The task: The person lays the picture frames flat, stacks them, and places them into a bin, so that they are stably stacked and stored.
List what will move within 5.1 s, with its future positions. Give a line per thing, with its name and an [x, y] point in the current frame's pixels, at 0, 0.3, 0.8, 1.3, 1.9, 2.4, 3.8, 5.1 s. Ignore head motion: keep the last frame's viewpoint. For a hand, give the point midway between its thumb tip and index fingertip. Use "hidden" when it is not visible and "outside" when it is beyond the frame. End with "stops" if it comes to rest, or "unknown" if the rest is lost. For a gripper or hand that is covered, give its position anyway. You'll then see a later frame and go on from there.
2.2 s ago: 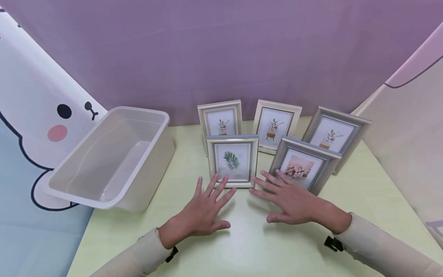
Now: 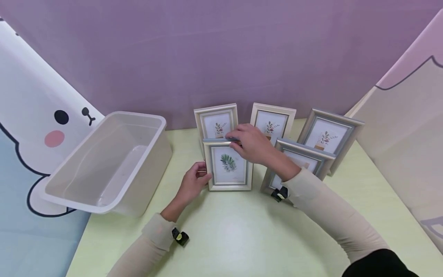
champagne picture frame with green leaf print: [229, 164] [229, 162] [223, 163] [219, 165] [218, 166] [220, 168] [227, 166] [227, 169]
left hand: [209, 170] [208, 168] [200, 160] [198, 154] [207, 153] [211, 156] [192, 153] [195, 155]
right hand: [226, 141] [229, 139] [237, 144] [240, 151] [242, 165] [244, 158] [255, 152] [257, 155]

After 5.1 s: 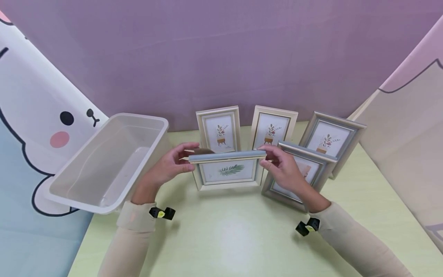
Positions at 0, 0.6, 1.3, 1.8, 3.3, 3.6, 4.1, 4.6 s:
champagne picture frame with green leaf print: [228, 171] [228, 173] [223, 194] [221, 206] [221, 212] stops
left hand: [196, 156] [196, 163] [193, 176] [193, 187] [195, 192] [196, 188] [213, 178] [245, 178]
right hand: [258, 157] [257, 158] [247, 171] [243, 182] [241, 189] [242, 186] [250, 170] [276, 144]

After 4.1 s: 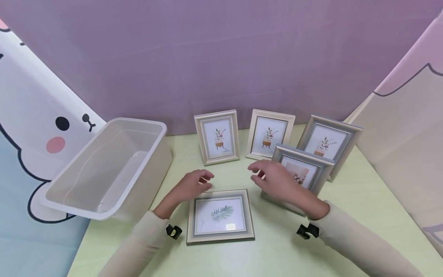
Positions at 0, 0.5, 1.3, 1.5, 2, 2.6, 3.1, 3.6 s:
gray picture frame with pink flower print: [294, 178] [294, 178] [294, 180] [294, 180] [294, 179] [290, 171] [275, 163] [258, 164]
left hand: [211, 181] [243, 181] [267, 185] [267, 186] [267, 186] [260, 175] [246, 157] [237, 150]
right hand: [249, 174] [274, 148] [284, 151] [284, 152] [285, 151] [292, 142] [297, 143] [290, 153]

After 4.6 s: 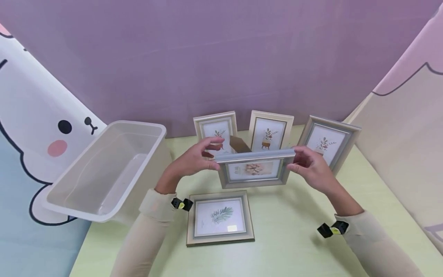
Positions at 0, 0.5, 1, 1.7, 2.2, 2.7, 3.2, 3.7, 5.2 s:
gray picture frame with pink flower print: [254, 169] [254, 171] [254, 166] [243, 177] [224, 197] [219, 210] [220, 213] stops
left hand: [223, 153] [221, 148] [223, 152] [212, 160] [195, 175] [191, 188] [193, 193] [193, 194] [201, 153]
right hand: [287, 161] [288, 162] [287, 160] [274, 165] [252, 179] [244, 190] [242, 193] [242, 194] [201, 114]

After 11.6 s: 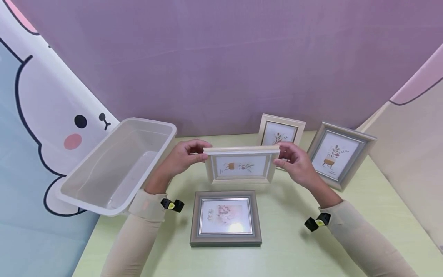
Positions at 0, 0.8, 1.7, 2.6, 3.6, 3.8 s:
cream picture frame with potted plant print: [241, 165] [229, 189] [224, 207] [225, 211] stops
left hand: [208, 153] [200, 164] [196, 183] [198, 188] [197, 190] [197, 184]
right hand: [272, 154] [258, 171] [250, 188] [250, 191] stops

